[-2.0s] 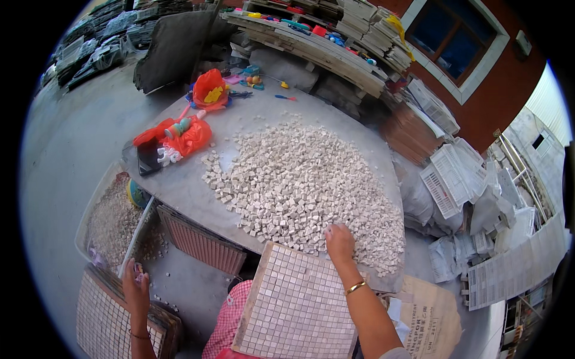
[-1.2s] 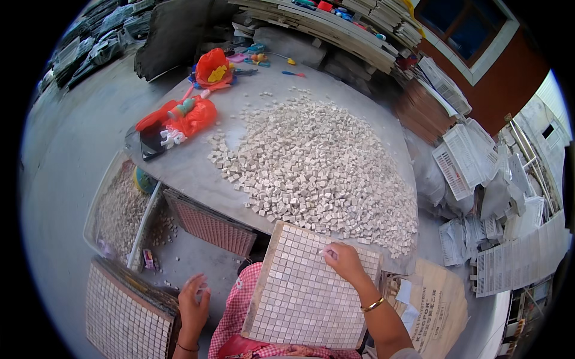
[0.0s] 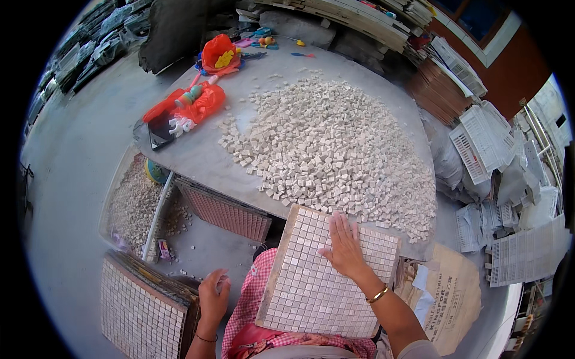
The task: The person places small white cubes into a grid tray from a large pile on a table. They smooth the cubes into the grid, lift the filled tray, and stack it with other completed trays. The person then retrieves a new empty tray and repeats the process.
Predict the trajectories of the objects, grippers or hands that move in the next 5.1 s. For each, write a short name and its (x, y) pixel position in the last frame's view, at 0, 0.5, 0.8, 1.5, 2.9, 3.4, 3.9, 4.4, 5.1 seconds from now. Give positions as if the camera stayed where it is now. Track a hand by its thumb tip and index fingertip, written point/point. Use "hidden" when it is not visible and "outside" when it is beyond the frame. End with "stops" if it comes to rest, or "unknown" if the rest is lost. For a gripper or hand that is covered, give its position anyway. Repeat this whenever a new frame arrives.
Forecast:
left hand: (227, 282)/(224, 272) (263, 272)/(264, 265) (267, 263)/(271, 259) (260, 265)/(268, 262) (287, 279)/(278, 254) (302, 285)/(292, 252) (297, 270)/(288, 240) (304, 272)/(294, 242) (256, 255)/(258, 254)
right hand: (317, 252)/(331, 219) (290, 286)/(297, 251) (282, 299)/(285, 263) (282, 313)/(284, 283) (314, 282)/(331, 253) (327, 272)/(345, 245) (307, 267)/(309, 244) (307, 248)/(307, 240) (294, 257)/(289, 250)

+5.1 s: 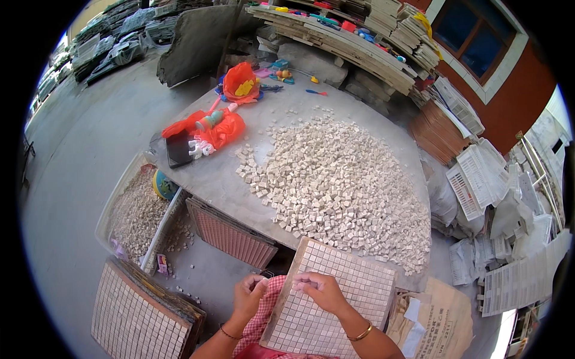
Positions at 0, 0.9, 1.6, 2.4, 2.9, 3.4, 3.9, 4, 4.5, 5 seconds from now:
orange-brown backing board: (232, 238) (232, 238) (232, 238) (232, 238) (232, 238) (227, 233) (224, 238) (216, 245) (198, 254) (217, 293)
left hand: (264, 281)/(265, 280) (274, 303)/(276, 290) (268, 305)/(270, 299) (265, 302)/(267, 296) (252, 259)/(253, 250) (260, 253)/(258, 238) (253, 259)/(253, 245) (246, 260)/(246, 253) (178, 250)/(176, 249) outside/(185, 337)
right hand: (300, 284)/(296, 278) (301, 289)/(302, 282) (310, 269)/(310, 268) (310, 269)/(310, 269) (320, 277)/(320, 273) (303, 286)/(312, 263) (301, 287)/(313, 262) (302, 288)/(314, 264) (302, 290)/(290, 285) (273, 329)/(254, 311)

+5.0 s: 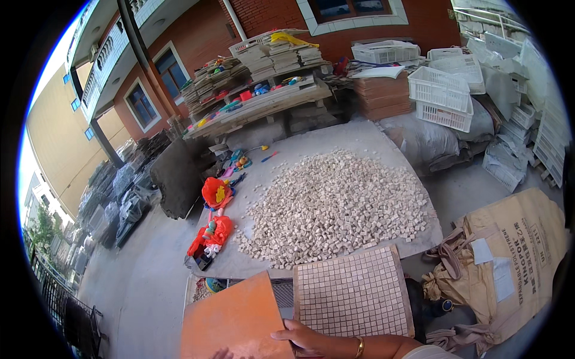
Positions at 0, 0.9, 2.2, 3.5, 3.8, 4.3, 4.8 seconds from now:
beige grid tray: (350, 294) hidden hidden hidden hidden hidden (349, 315)
orange-brown backing board: (235, 323) (350, 304) (350, 305) (350, 305) (352, 305) (354, 299) outside
left hand: outside/(208, 343) (297, 315)/(289, 322) (308, 357)/(287, 331) (296, 293)/(308, 294) (305, 298)/(313, 297) (308, 293)/(314, 293) (276, 316)/(284, 301)
right hand: (269, 333)/(264, 328) (395, 297)/(404, 301) (400, 332)/(413, 311) (401, 270)/(397, 273) (403, 277)/(400, 277) (395, 286)/(392, 281) (431, 278)/(423, 264)

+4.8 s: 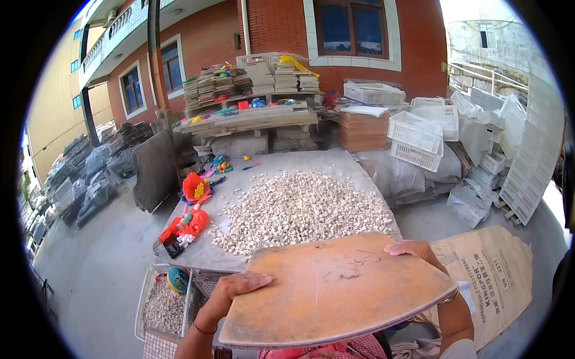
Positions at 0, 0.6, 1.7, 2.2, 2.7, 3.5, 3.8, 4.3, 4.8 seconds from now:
beige grid tray: (334, 287) (322, 299) (315, 287) (304, 284) (313, 255) (293, 207) (290, 214) stops
orange-brown backing board: (337, 339) hidden hidden hidden (316, 296) (316, 296) (316, 296) (318, 299) (322, 296)
left hand: (260, 293)/(270, 278) (273, 316)/(283, 305) (292, 330)/(275, 313) (293, 347)/(280, 326) (275, 262)/(258, 251) (254, 226)/(253, 239) (255, 250)/(243, 236) (292, 303)/(282, 278) (293, 303)/(281, 280)
right hand: (401, 263)/(393, 253) (370, 294)/(364, 289) (381, 319)/(393, 299) unknown

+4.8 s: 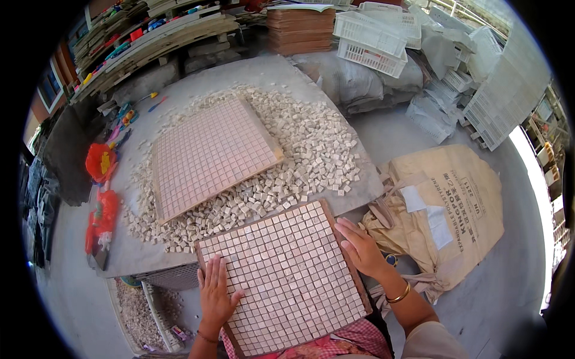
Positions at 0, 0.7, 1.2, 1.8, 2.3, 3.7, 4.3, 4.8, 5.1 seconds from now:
left hand: (248, 291)/(222, 261) (250, 283)/(229, 250) unknown
right hand: (345, 242)/(340, 225) (372, 266)/(368, 261) (369, 277)/(366, 272) (363, 280)/(361, 274) (354, 297)/(361, 275) (356, 291)/(359, 271) (353, 287)/(356, 273) (350, 285)/(354, 275) (345, 292)/(351, 276)

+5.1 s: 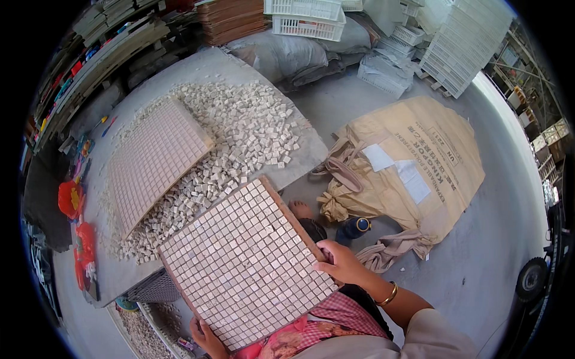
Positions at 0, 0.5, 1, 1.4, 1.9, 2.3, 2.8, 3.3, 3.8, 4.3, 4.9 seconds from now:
orange-brown backing board: (246, 264) (247, 267) (260, 262) (255, 261) (250, 261) stops
small white stone cube: hidden hidden hidden (320, 274) (342, 260) (352, 259) (353, 257) (350, 258) (352, 258) (337, 268) (318, 272)
right hand: (314, 267)/(317, 249) (316, 256)/(305, 252) (320, 275)/(316, 266) (325, 275)/(324, 267) (346, 263)/(346, 255) (357, 262)/(357, 254) (357, 260)/(358, 251) (355, 262)/(355, 253) (357, 261)/(357, 253) (342, 271)/(342, 263) (324, 276)/(322, 268)

